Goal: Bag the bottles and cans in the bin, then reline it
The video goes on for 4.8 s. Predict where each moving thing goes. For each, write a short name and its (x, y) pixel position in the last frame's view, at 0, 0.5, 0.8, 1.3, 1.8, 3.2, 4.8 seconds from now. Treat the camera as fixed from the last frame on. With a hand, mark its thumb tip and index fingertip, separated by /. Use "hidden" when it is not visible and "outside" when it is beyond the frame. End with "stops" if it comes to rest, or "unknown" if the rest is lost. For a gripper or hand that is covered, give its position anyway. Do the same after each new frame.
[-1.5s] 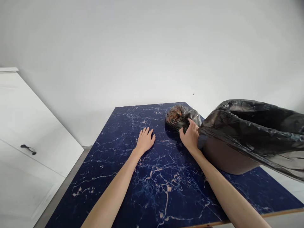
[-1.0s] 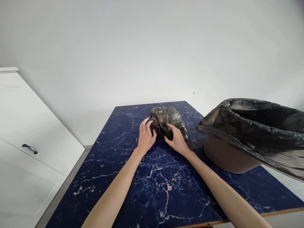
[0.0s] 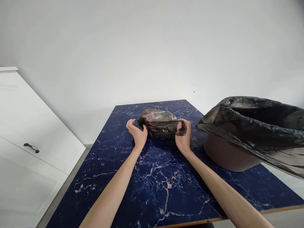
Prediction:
small black plastic bag: (161, 124) (156, 122) (159, 123) (153, 121) (154, 122) (148, 131) (150, 137)
pair of clear bottles with teal caps: hidden hidden hidden hidden (151, 129) (138, 140) (124, 129)
left hand: (142, 124)/(136, 118) (160, 134)/(163, 135) (161, 132)/(157, 131) (157, 130)/(153, 123) (158, 133)/(155, 134) (144, 147)/(140, 144) (104, 124)/(107, 124)
right hand: (179, 125)/(178, 120) (169, 133)/(168, 123) (176, 127)/(178, 124) (170, 133)/(166, 126) (167, 137)/(168, 123) (159, 150)/(151, 137) (172, 131)/(171, 126)

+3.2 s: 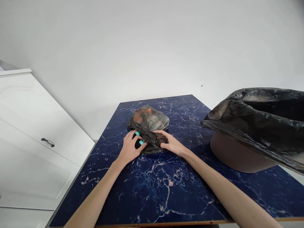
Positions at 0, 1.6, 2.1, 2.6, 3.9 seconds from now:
small black plastic bag: (150, 128) (151, 134) (158, 129) (162, 130) (161, 130)
pair of clear bottles with teal caps: (140, 137) (124, 126) (109, 120) hidden (114, 133)
left hand: (146, 143)/(143, 141) (103, 120)/(108, 120) (54, 106)/(78, 111) unknown
right hand: (161, 146)/(153, 133) (174, 127)/(174, 123) (186, 118)/(183, 120) stops

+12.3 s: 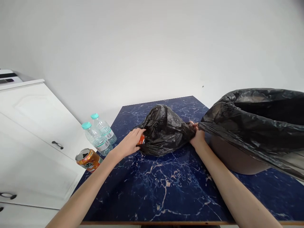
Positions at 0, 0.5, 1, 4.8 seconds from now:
small black plastic bag: hidden (161, 132) (160, 133) (160, 143)
orange soda can: (141, 139) (134, 142) (133, 145) (114, 139)
left hand: (141, 147)/(147, 131) (140, 145)/(142, 134) (141, 150)/(142, 143) (142, 162)/(146, 158)

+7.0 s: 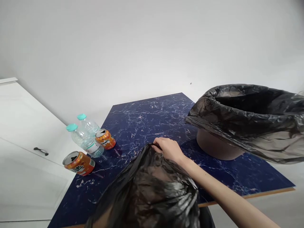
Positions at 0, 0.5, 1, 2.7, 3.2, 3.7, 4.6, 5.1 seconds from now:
small black plastic bag: (150, 193) (130, 178) (144, 159) (175, 183) (210, 201) (173, 186) (153, 164) (153, 168)
right hand: (155, 145)/(155, 148) (161, 143)/(157, 127) (184, 116)/(179, 116) (237, 217)/(224, 204) unknown

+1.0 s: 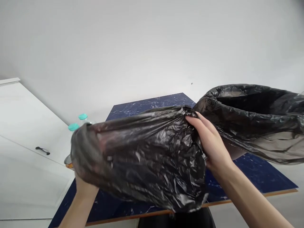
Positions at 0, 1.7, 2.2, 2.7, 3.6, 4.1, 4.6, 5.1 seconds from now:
small black plastic bag: (145, 158) (176, 183) (212, 201) (173, 186) (154, 164) (154, 168) (149, 179) (155, 171)
left hand: (94, 137)/(107, 130) (153, 176)/(153, 151) (152, 179)/(148, 181) (116, 139)/(109, 135) (143, 189)/(151, 175) (121, 214)/(146, 193) (100, 193)/(108, 187) (148, 188)/(159, 174)
right hand: (185, 116)/(180, 116) (239, 218)/(225, 205) unknown

